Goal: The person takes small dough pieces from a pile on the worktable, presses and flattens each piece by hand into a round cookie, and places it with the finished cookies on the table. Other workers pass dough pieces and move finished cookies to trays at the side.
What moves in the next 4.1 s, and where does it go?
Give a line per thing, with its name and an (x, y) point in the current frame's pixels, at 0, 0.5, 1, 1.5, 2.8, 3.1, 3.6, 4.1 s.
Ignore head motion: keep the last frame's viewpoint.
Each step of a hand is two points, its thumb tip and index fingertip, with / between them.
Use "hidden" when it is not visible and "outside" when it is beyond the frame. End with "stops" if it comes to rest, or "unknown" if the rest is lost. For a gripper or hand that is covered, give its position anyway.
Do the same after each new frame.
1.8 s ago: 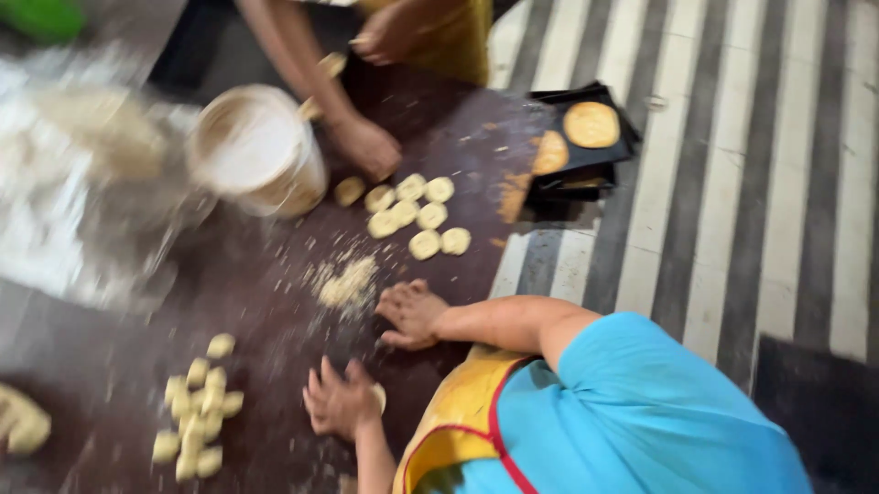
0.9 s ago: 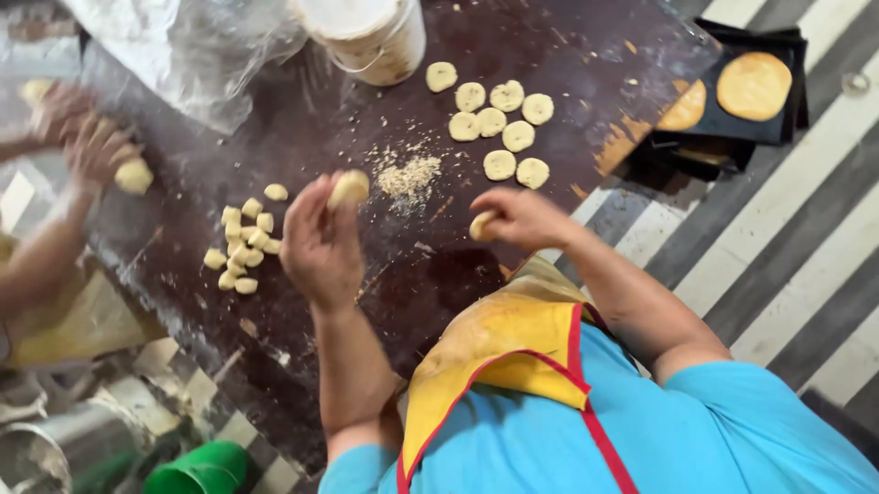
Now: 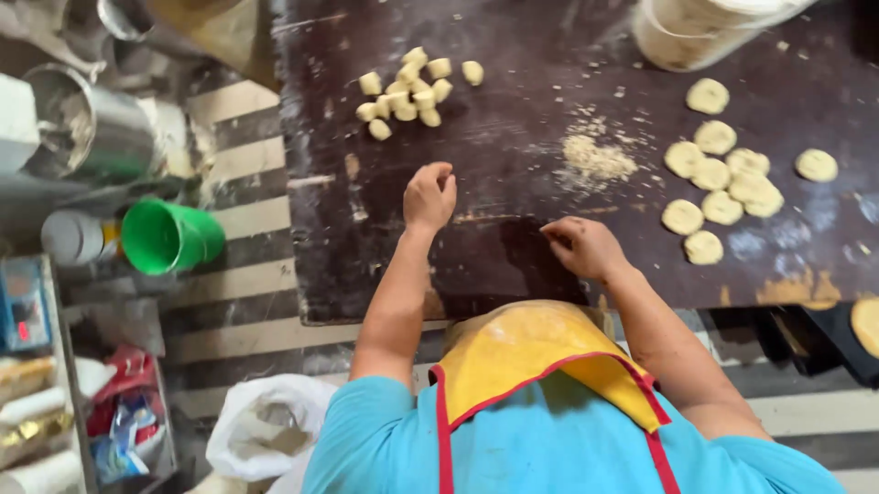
pale dough piece: (472, 73) (435, 58) (472, 186) (566, 172) hidden (553, 243) (540, 245) (803, 278)
pale dough piece: hidden hidden (444, 214) (541, 156) hidden (473, 224) (479, 210) outside
left hand: (453, 176)/(451, 168) (422, 98)/(404, 88) (451, 210)/(445, 194) (545, 158)/(545, 143) (507, 191)/(482, 151) (472, 193)/(472, 175) (480, 209)/(482, 188) (607, 17)/outside
right hand: (552, 238)/(546, 229) (454, 100)/(446, 67) (475, 200)/(473, 187) (563, 176)/(571, 164) (531, 213)/(572, 179) (580, 200)/(585, 188) (540, 243)/(553, 240) (796, 283)/(817, 263)

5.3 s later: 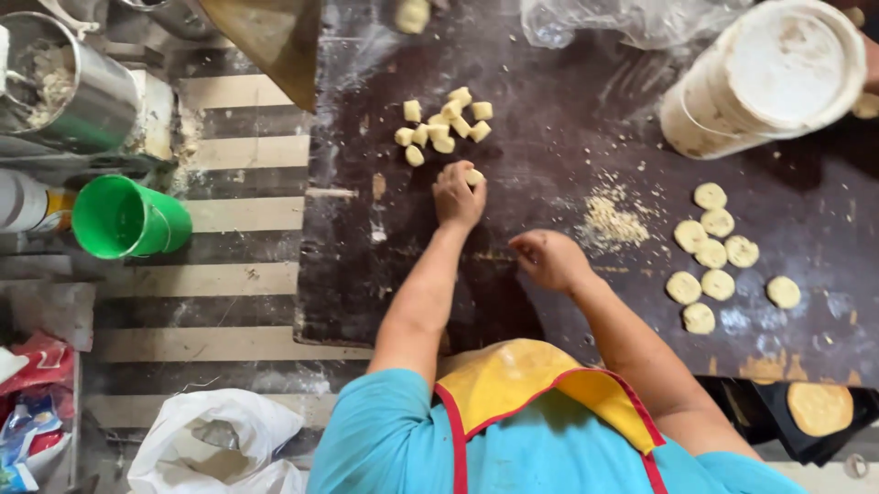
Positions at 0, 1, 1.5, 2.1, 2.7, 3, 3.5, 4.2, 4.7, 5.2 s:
pale dough piece: (474, 177) (519, 240) (597, 212) (562, 235) (529, 256) (514, 266) (510, 254) (602, 212) (756, 174) (756, 174)
pale dough piece: (479, 130) (594, 269) (620, 228) (602, 259) (587, 287) (579, 300) (571, 283) (778, 236) stops
left hand: (483, 179)/(470, 163) (521, 246)/(518, 231) (598, 215)/(603, 203) (545, 253)/(534, 229) (546, 245)/(530, 202) (528, 244)/(527, 221) (517, 253)/(517, 238) (617, 218)/(623, 202) (741, 241)/(747, 234) (590, 252)/(582, 215)
right hand: (518, 256)/(511, 244) (576, 273)/(588, 263) (614, 228)/(629, 218) (597, 267)/(623, 250) (573, 267)/(611, 247) (593, 262)/(597, 262) (570, 282)/(582, 281) (734, 287)/(768, 271) (717, 312)/(725, 303) (716, 317)/(727, 301)

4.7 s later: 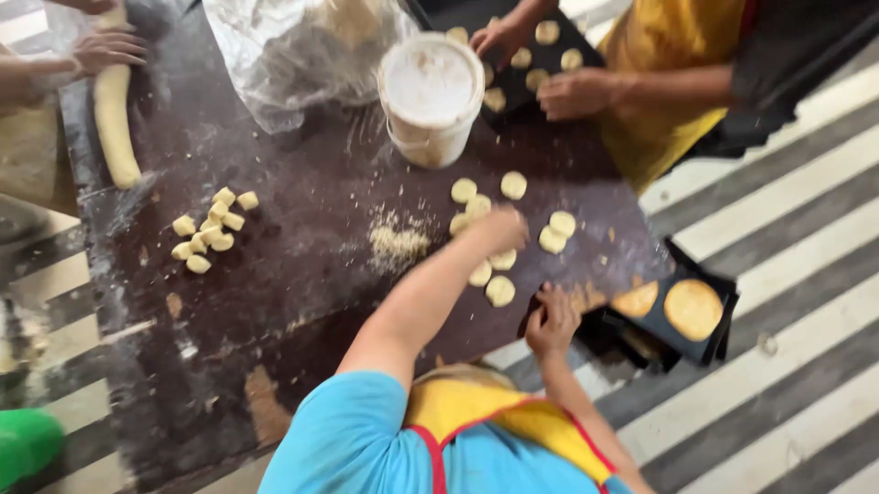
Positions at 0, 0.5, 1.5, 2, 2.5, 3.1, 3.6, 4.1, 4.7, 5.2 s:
pale dough piece: (198, 263) (198, 263) (167, 290) (194, 286) (219, 281) (284, 327) (362, 262) (322, 349) (325, 354) (328, 357)
pale dough piece: (221, 242) (221, 242) (221, 242) (258, 273) (294, 305) (405, 344) (397, 270) (402, 359) (404, 355) (406, 353)
left hand: (518, 245)/(523, 237) (406, 317)/(381, 290) (231, 285)/(210, 284) (245, 294)/(225, 278) (252, 292)/(236, 278) (303, 329)/(300, 314) (372, 264)/(370, 251) (327, 352)/(325, 335) (337, 314)/(307, 290) (319, 314)/(325, 309)
right hand: (542, 309)/(540, 298) (547, 313)/(545, 295) (475, 311)/(476, 298) (229, 275)/(241, 254) (310, 314)/(316, 300) (411, 352)/(413, 333) (394, 272)/(403, 265) (403, 360)/(406, 336) (377, 325)/(394, 289) (393, 316)/(398, 305)

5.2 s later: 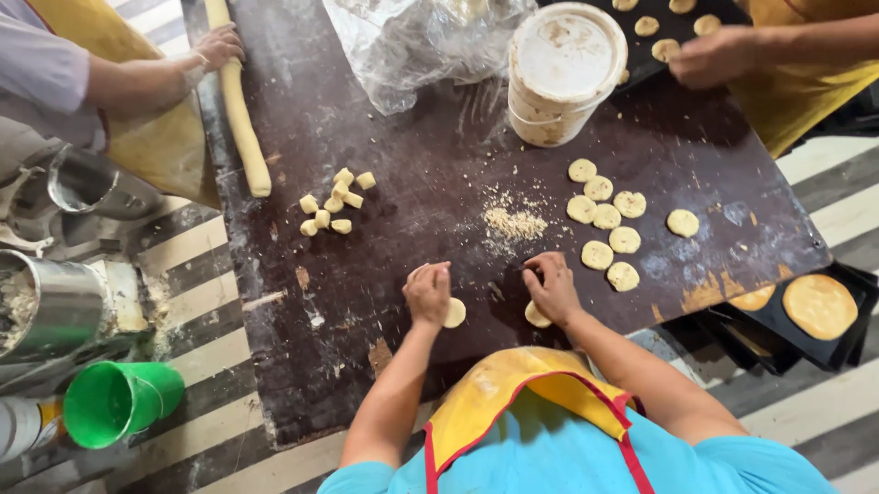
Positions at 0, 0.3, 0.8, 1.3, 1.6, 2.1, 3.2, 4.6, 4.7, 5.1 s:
pale dough piece: (452, 313) (455, 320) (534, 208) (573, 260) stops
pale dough piece: (537, 314) (534, 321) (569, 310) (628, 239) stops
pale dough piece: (341, 225) (341, 225) (341, 225) (341, 225) (341, 225) (341, 225) (373, 266) (422, 298) (424, 320) hidden
pale dough piece: (353, 200) (353, 200) (353, 200) (353, 200) (353, 200) (353, 200) (523, 318) (521, 313) stops
left hand: (444, 269)/(446, 264) (450, 320)/(445, 315) (537, 215)/(538, 195) (531, 314)/(535, 300) (419, 293)/(419, 286) (352, 252)/(316, 251) (392, 267)/(383, 258) (432, 299)/(425, 290) (432, 326)/(427, 315) (438, 282)/(407, 260)
right hand: (524, 276)/(527, 264) (535, 326)/(537, 305) (579, 320)/(569, 297) (634, 273)/(642, 261) (532, 340)/(528, 326) (410, 299)/(399, 287) (521, 330)/(524, 310) (516, 321)/(523, 310) (514, 325)/(520, 306) (494, 274)/(511, 251)

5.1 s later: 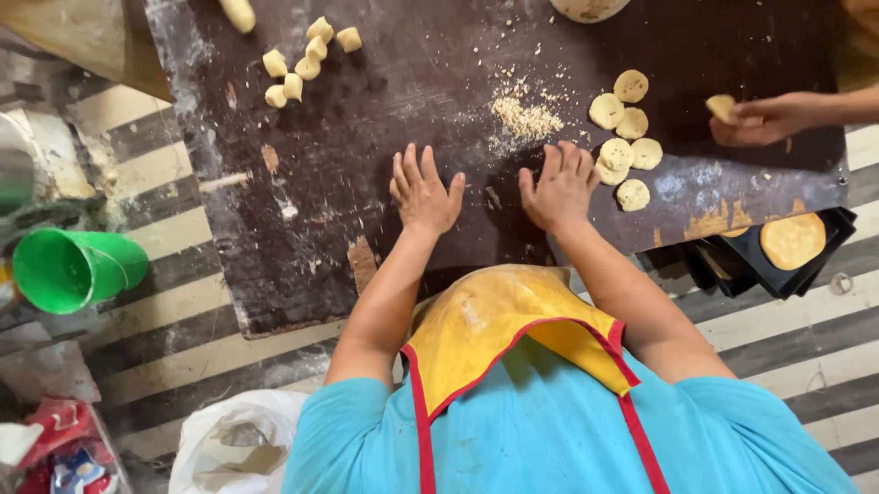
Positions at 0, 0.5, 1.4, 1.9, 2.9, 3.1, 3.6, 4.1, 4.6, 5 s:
pale dough piece: hidden hidden (589, 98) (693, 129) hidden hidden hidden hidden hidden hidden
pale dough piece: (543, 222) (540, 224) (699, 208) (704, 145) stops
pale dough piece: (276, 96) (276, 96) (276, 96) (276, 96) (295, 150) (302, 165) (445, 231) (518, 125) (448, 216) (449, 218)
pale dough piece: (349, 38) (349, 38) (349, 38) (349, 38) (346, 74) (402, 118) (541, 225) (580, 136) (545, 239) (541, 241)
left hand: (459, 177)/(424, 147) (469, 180)/(430, 147) (589, 111)/(593, 70) (594, 200)/(598, 184) (308, 148)/(288, 135) (317, 162)/(296, 157) (454, 238)/(447, 220) (524, 132)/(519, 112) (465, 218)/(451, 199) (477, 185)/(445, 149)
right hand: (525, 173)/(550, 146) (523, 180)/(554, 150) (692, 224)/(702, 199) (658, 226)/(663, 219) (349, 100)/(333, 50) (380, 109)/(377, 103) (530, 234)/(543, 214) (578, 139)/(582, 126) (534, 248)/(542, 203) (519, 214)/(547, 175)

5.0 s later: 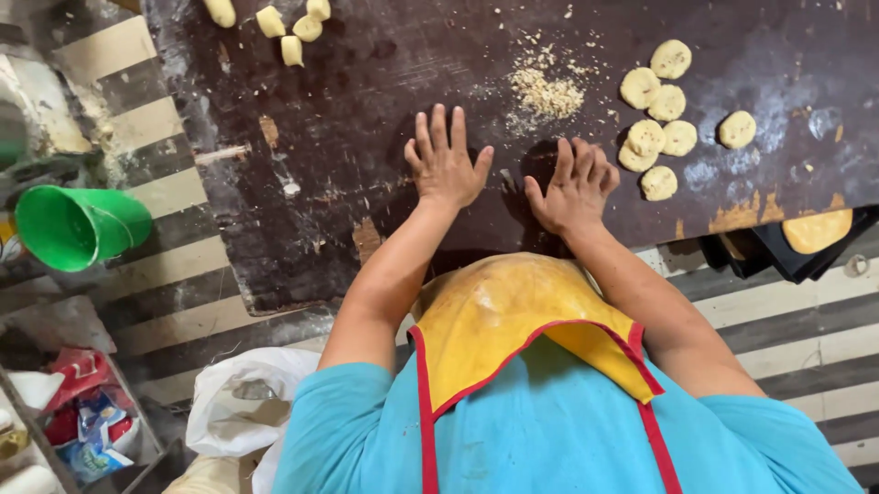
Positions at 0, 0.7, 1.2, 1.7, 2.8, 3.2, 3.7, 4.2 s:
pale dough piece: (461, 187) (461, 189) (765, 19) (651, 68) stops
pale dough piece: (556, 215) (547, 215) (781, 191) (723, 139) stops
pale dough piece: (291, 51) (291, 51) (291, 51) (291, 51) (270, 113) (400, 198) (488, 107) (440, 177)
pale dough piece: outside outside outside outside (341, 88) (524, 219) (557, 110) (529, 224)
left hand: (487, 150)/(454, 109) (459, 191)/(451, 182) (748, 39)/(769, 22) (476, 125)/(474, 120) (277, 111)/(272, 97) (414, 199)/(409, 187) (497, 112)/(493, 88) (448, 180)/(435, 150)
right hand: (530, 182)/(564, 142) (543, 219)/(554, 199) (785, 193)/(776, 194) (614, 168)/(616, 171) (345, 97)/(342, 76) (519, 226)/(518, 207) (551, 112)/(558, 102) (526, 221)/(532, 209)

